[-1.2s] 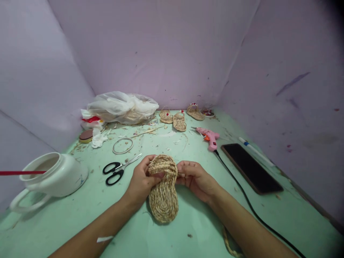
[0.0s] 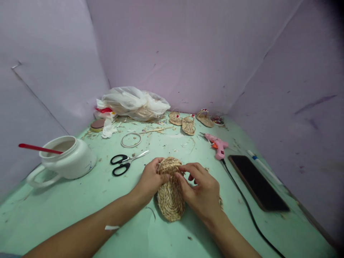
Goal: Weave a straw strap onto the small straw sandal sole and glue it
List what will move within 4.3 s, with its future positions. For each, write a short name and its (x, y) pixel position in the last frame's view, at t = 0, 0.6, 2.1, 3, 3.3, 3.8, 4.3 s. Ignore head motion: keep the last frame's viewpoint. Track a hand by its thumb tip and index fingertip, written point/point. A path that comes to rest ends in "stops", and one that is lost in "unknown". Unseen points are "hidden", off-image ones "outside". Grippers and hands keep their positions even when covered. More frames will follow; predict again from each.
woven straw sandal with braided straps: (171, 189) (168, 190) (174, 191) (178, 189) (177, 190) (175, 191) (176, 178)
left hand: (172, 178)/(171, 162) (171, 177)/(172, 165) (172, 168)/(178, 164) (176, 166)/(179, 166) (176, 167)/(180, 168) (172, 168)/(178, 170) (157, 157)/(159, 152)
right hand: (180, 173)/(179, 170) (179, 179)/(177, 175) (184, 175)/(181, 169) (202, 164)/(198, 164) (189, 181)/(184, 166) (181, 181)/(180, 162) (186, 171)/(187, 154)

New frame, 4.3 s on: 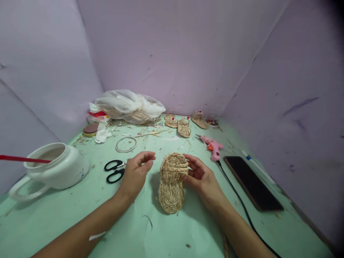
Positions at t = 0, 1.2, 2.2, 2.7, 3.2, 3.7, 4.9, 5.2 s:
woven straw sandal with braided straps: (173, 183) (172, 183) (173, 211) (173, 215) (173, 219) (175, 222) (166, 183) (166, 184)
left hand: (153, 161)/(155, 157) (164, 177)/(159, 174) (168, 188)/(167, 187) (169, 183)/(171, 183) (166, 181)/(170, 189) (166, 183)/(169, 192) (170, 176)/(169, 165) (172, 177)/(170, 167)
right hand: (182, 175)/(183, 158) (178, 175)/(187, 175) (179, 176)/(176, 169) (174, 179)/(173, 179) (172, 179)/(173, 182) (171, 180)/(172, 182) (190, 166)/(185, 164) (185, 172)/(184, 171)

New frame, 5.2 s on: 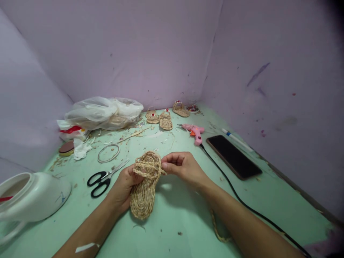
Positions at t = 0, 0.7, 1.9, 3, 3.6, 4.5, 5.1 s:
woven straw sandal with braided straps: (145, 184) (145, 182) (142, 183) (144, 185) (146, 190) (147, 186) (157, 191)
left hand: (150, 176)/(150, 166) (149, 172)/(148, 166) (150, 178)/(146, 168) (152, 178)/(149, 169) (153, 183)/(153, 174) (154, 180)/(153, 170) (156, 183)/(159, 179)
right hand: (161, 167)/(162, 166) (163, 159)/(162, 157) (159, 167)/(159, 157) (158, 165)/(162, 161) (157, 167)/(160, 167) (158, 167)/(156, 156) (162, 157)/(160, 157)

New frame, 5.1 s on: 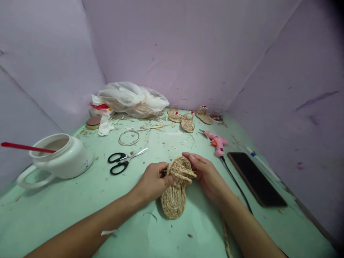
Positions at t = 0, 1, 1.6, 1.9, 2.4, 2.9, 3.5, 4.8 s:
woven straw sandal with braided straps: (176, 187) (175, 195) (178, 196) (178, 200) (176, 197) (176, 198) (177, 214) (179, 189)
left hand: (178, 179)/(179, 176) (177, 175)/(173, 173) (177, 178)/(174, 176) (177, 180)/(174, 178) (180, 179)/(174, 177) (173, 165)/(173, 166) (179, 177)/(180, 178) (171, 183)/(165, 188)
right hand: (189, 156)/(183, 155) (179, 178)/(176, 170) (181, 181)/(181, 176) (180, 183)/(182, 179) (179, 183)/(181, 177) (179, 182)/(181, 179) (176, 194)/(178, 180) (196, 169)/(191, 159)

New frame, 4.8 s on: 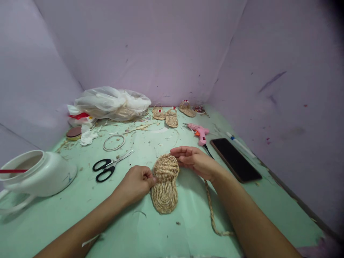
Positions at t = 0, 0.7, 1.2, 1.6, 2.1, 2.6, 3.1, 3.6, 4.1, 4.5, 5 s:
left hand: (157, 179)/(152, 186) (158, 163)/(159, 163) (159, 174)/(160, 162) (159, 170)/(158, 162) (159, 170)/(161, 162) (158, 169)/(160, 160) (160, 166)/(163, 157) (163, 162)/(169, 161) (160, 161)/(164, 162) stops
right hand: (179, 162)/(173, 153) (173, 161)/(175, 163) (172, 166)/(173, 165) (174, 163)/(171, 155) (170, 168)/(169, 165) (168, 164)/(167, 162) (168, 163)/(166, 163) (183, 156)/(180, 156) (176, 165)/(172, 167) (176, 166)/(171, 168) (181, 161)/(175, 159)

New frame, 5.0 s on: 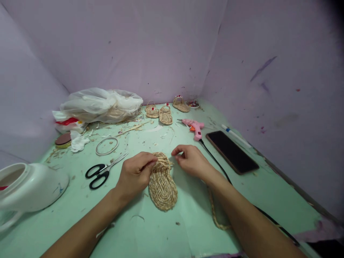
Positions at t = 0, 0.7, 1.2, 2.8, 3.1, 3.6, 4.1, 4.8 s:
woven straw sandal with braided straps: (162, 181) (157, 186) (160, 170) (162, 162) (164, 162) (165, 162) (165, 161) (170, 160)
left hand: (153, 163)/(159, 163) (143, 166)/(145, 169) (147, 163)/(149, 161) (152, 163)/(151, 165) (155, 166)/(154, 167) (155, 164)/(153, 167) (150, 166)/(153, 170) (145, 160)/(148, 166)
right hand: (177, 159)/(171, 158) (161, 165)/(157, 162) (169, 152)/(168, 147) unknown

